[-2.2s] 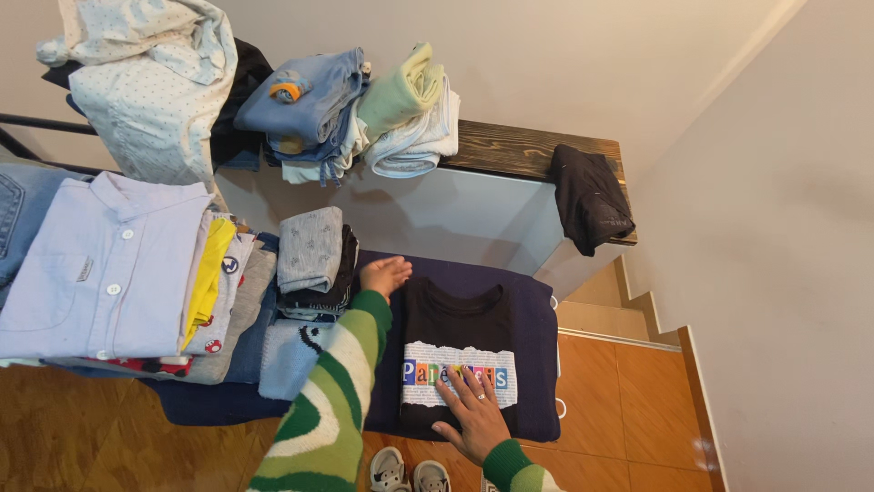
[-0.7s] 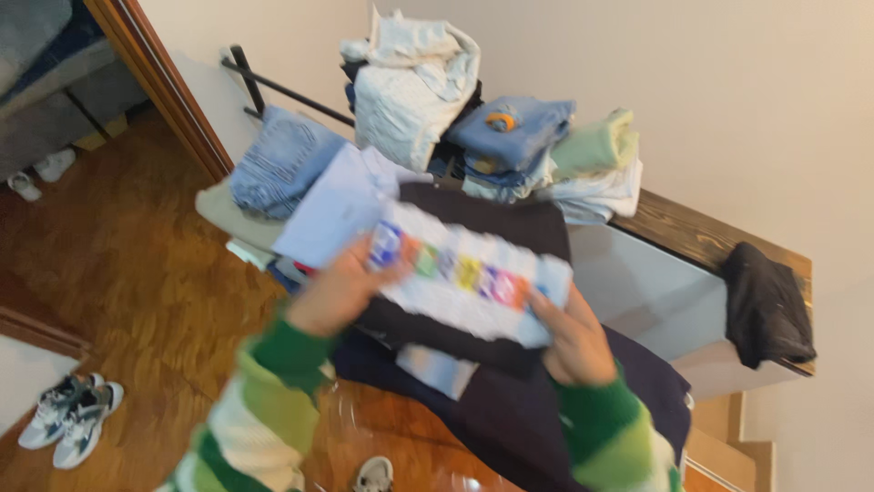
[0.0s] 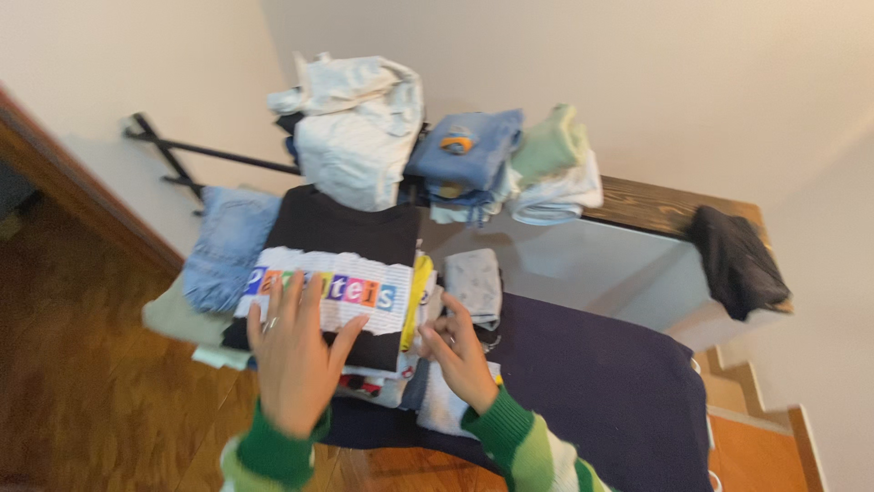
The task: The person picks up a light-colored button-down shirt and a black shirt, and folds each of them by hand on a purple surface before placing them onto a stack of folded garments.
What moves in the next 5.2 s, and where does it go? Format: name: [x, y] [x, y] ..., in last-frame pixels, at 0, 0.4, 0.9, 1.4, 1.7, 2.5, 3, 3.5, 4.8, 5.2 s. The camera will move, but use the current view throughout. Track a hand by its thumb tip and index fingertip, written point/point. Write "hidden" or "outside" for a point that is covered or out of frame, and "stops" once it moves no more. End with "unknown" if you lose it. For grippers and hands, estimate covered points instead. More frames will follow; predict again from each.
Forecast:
plain black garment: [739, 261] [739, 261] [739, 261] [744, 255] [783, 310] [629, 390] [623, 396] [637, 412] [635, 405] [610, 377]
left hand: [365, 324]/[322, 282] [559, 410]/[548, 376] [590, 400]/[567, 361] [590, 394]/[571, 357] [588, 392]/[569, 357] [538, 382]/[537, 369] [552, 363]/[541, 349] [572, 376]/[578, 367] [547, 306]/[548, 307] [555, 402]/[530, 360]
right hand: [429, 329]/[446, 295] [530, 379]/[539, 354] [695, 378]/[696, 371] [737, 288]/[740, 295] [791, 321]/[784, 299] [673, 406]/[705, 381] [677, 387]/[682, 404] [754, 426]/[749, 406] [787, 393]/[787, 399] [680, 435]/[683, 414]

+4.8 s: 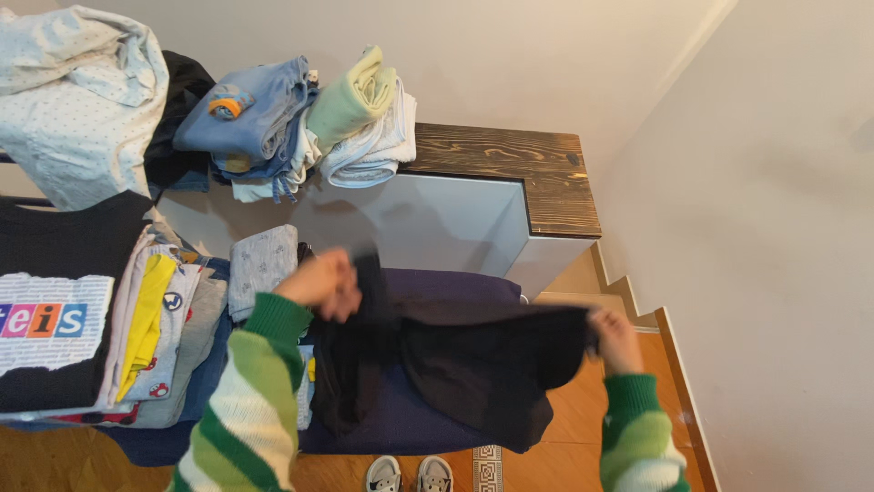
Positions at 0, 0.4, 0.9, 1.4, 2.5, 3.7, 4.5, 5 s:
plain black garment: [451, 358] [437, 333] [428, 334] [427, 346] [425, 302] [424, 348] [418, 358] [426, 351]
left hand: [349, 278]/[352, 278] [382, 371]/[357, 334] [326, 397]/[331, 375] [292, 386]/[303, 374] [282, 321]/[289, 303] [262, 411]/[251, 413] [377, 404]/[362, 384] [404, 374]/[379, 340]
right hand: [589, 315]/[590, 320] [509, 373]/[515, 351] [546, 408]/[554, 400] [606, 392]/[604, 381] [675, 345]/[681, 332] [632, 419]/[633, 414] [564, 440]/[558, 438] [542, 399]/[536, 392]

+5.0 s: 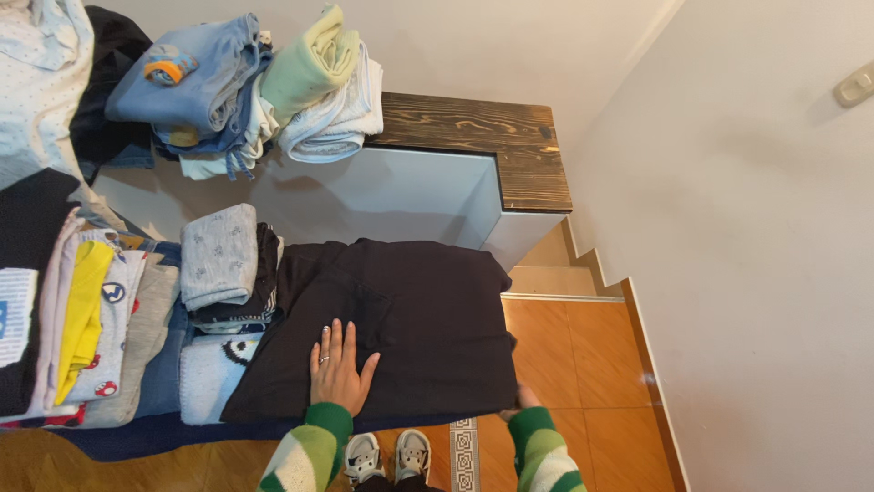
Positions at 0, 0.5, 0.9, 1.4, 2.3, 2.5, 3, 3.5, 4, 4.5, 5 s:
plain black garment: [399, 331] [384, 326] [380, 319] stops
white wire pull-out rack: hidden hidden [503, 319] [503, 319] hidden hidden hidden hidden [521, 329] [523, 340] [522, 341]
left hand: [376, 356]/[349, 322] [371, 356]/[352, 320] [363, 367]/[349, 319] [366, 356]/[346, 319] [363, 357]/[341, 320] [360, 373]/[343, 320] [384, 284]/[376, 269] [384, 245]/[370, 259] [383, 244]/[373, 256] [383, 244]/[374, 259] [413, 257]/[399, 243]
right hand: [514, 373]/[508, 365] [474, 343]/[465, 348] [502, 335]/[502, 324] [503, 325]/[503, 308] [497, 299]/[496, 277] [499, 295]/[492, 265] [502, 293]/[495, 268] [518, 314]/[520, 277] [525, 351]/[520, 333] [525, 354]/[528, 353] [513, 363]/[513, 383]

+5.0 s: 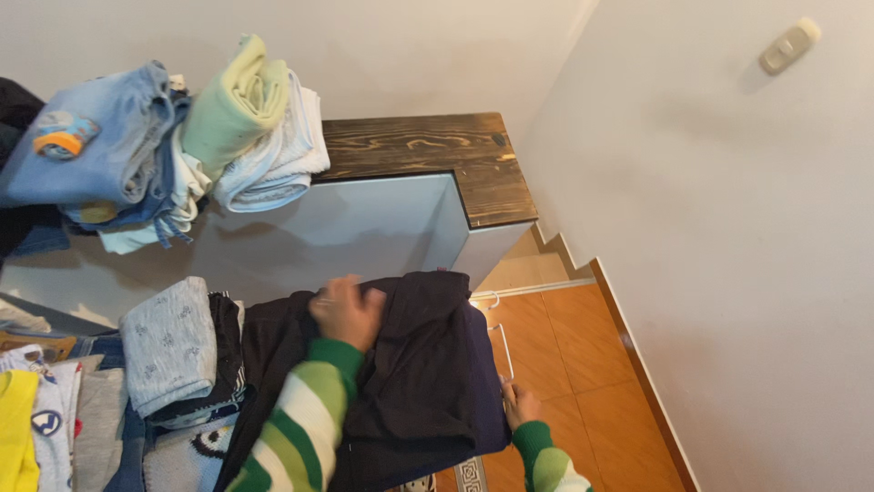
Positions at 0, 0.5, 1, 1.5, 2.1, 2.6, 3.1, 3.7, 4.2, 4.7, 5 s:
plain black garment: [376, 380] [376, 380] [376, 380] [346, 390] [370, 370] [373, 342] [386, 281] [382, 380] [379, 383] [385, 381] [387, 382]
left hand: [383, 299]/[366, 285] [500, 396]/[493, 390] [450, 435]/[449, 403] [258, 466]/[220, 455] [177, 472]/[177, 481] [129, 429]/[125, 420] [99, 245]/[85, 256] outside outside outside outside
right hand: [502, 379]/[506, 398] [503, 366]/[509, 386] [498, 376]/[512, 362] [375, 422]/[361, 389] [599, 321]/[598, 316] [648, 308]/[648, 312] [660, 224]/[649, 215] [593, 373]/[593, 358] [586, 401]/[585, 390] [609, 400]/[615, 399] [591, 411]/[599, 399]

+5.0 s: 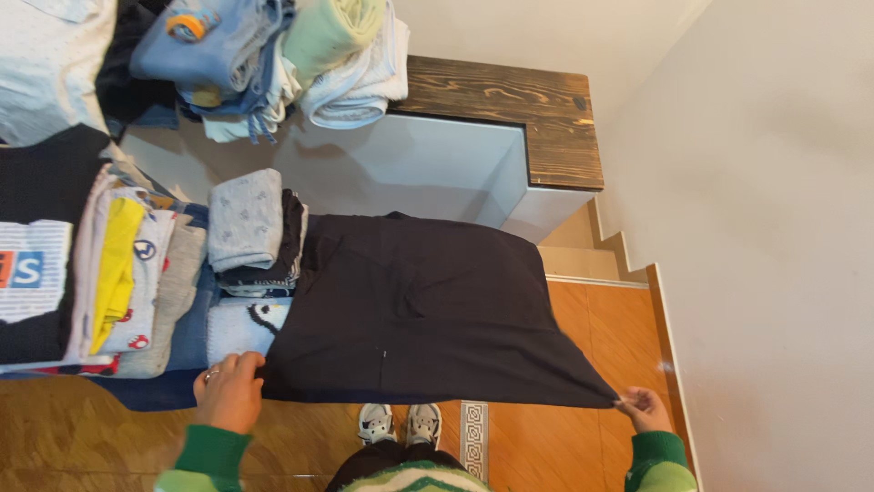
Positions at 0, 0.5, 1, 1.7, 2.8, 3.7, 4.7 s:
plain black garment: [423, 312] [421, 312] [421, 312] [404, 303] [421, 307] [444, 299] [429, 339]
left hand: [264, 379]/[262, 362] [379, 340]/[351, 301] [306, 334]/[293, 306] [307, 339]/[289, 311] [371, 368]/[341, 330] [367, 213]/[357, 219] [305, 393]/[322, 384]
right hand: [615, 395]/[627, 386] [508, 345]/[530, 317] [384, 280]/[391, 255] [405, 303]/[394, 302] [439, 312]/[463, 280] [530, 252]/[530, 259] [587, 374]/[574, 359]

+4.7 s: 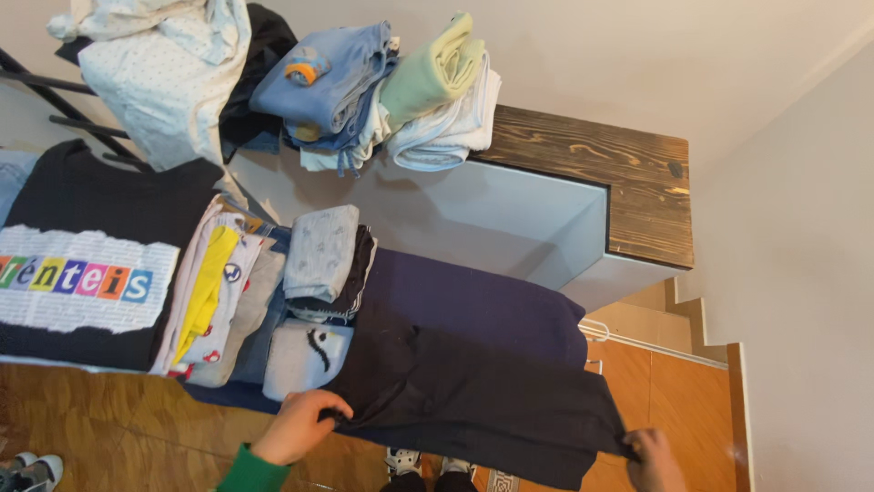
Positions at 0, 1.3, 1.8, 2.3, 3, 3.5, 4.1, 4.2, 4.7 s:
plain black garment: [464, 385] [457, 387] [457, 384] [448, 402] [454, 394] [457, 394] [462, 390] [469, 395] [523, 421]
left hand: [334, 420]/[351, 414] [399, 413]/[379, 384] [358, 435]/[366, 419] [384, 388]/[390, 381] [413, 335]/[422, 326] [442, 402]/[431, 350] [478, 440]/[457, 370] stops
right hand: [635, 460]/[622, 439] [513, 389]/[520, 379] [423, 418]/[410, 396] [379, 416]/[388, 386] [456, 385]/[464, 373] [535, 439]/[544, 440] [536, 424]/[528, 415] [526, 406]/[518, 395] [542, 371]/[524, 346]

